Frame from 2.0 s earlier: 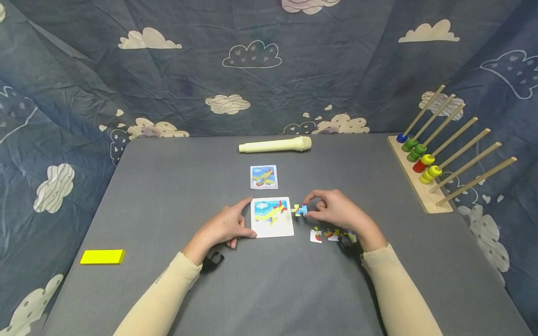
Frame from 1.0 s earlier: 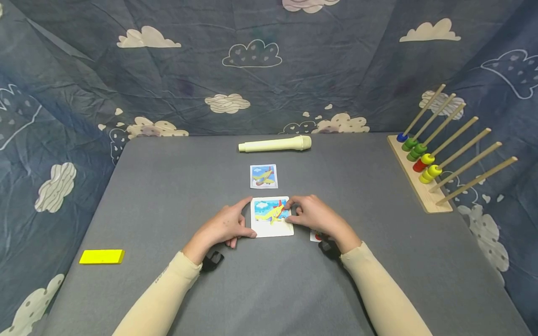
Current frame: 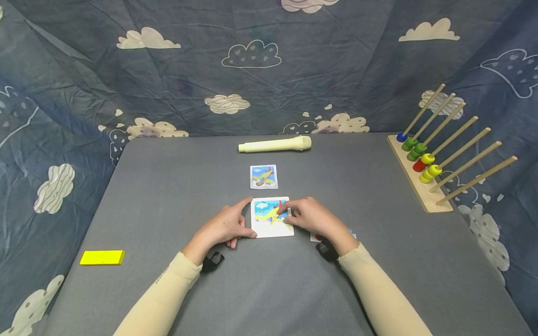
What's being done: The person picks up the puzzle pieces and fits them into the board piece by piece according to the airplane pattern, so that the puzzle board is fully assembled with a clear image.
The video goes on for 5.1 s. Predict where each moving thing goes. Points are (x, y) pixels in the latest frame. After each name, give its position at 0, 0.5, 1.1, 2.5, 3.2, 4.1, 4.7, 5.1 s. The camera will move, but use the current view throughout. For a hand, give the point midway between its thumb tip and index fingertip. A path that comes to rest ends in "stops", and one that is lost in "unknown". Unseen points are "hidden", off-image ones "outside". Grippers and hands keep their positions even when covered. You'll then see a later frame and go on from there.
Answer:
white corner puzzle piece with red patch: (314, 238) (314, 238) (314, 238) (317, 235) (267, 225) (264, 227) stops
right hand: (289, 218) (289, 216) (322, 215) (325, 235) (278, 223) (269, 226) (277, 219) (333, 219)

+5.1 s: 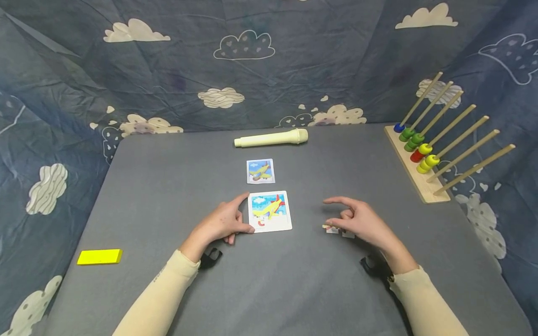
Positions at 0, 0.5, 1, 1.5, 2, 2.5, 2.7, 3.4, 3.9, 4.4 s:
white, yellow and red edge puzzle piece: (332, 230) (332, 230) (331, 227) (331, 227) (331, 227) (286, 221) (273, 221) stops
right hand: (330, 213) (341, 224) (342, 226) (341, 227) (342, 226) (300, 219) (286, 220) (278, 220) (275, 223) (281, 221)

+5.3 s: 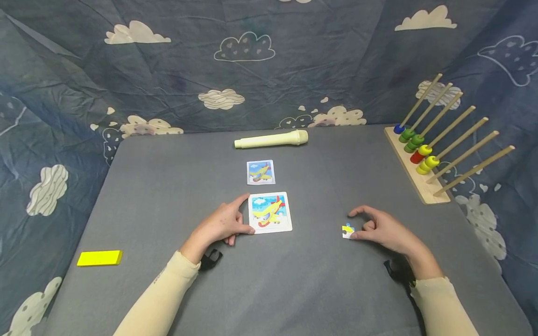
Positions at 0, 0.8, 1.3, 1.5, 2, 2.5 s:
white, yellow and blue corner puzzle piece: (348, 231) (348, 231) (348, 231) (348, 232) (306, 217) (283, 221)
right hand: (357, 225) (357, 231) (359, 232) (359, 233) (319, 218) (294, 220)

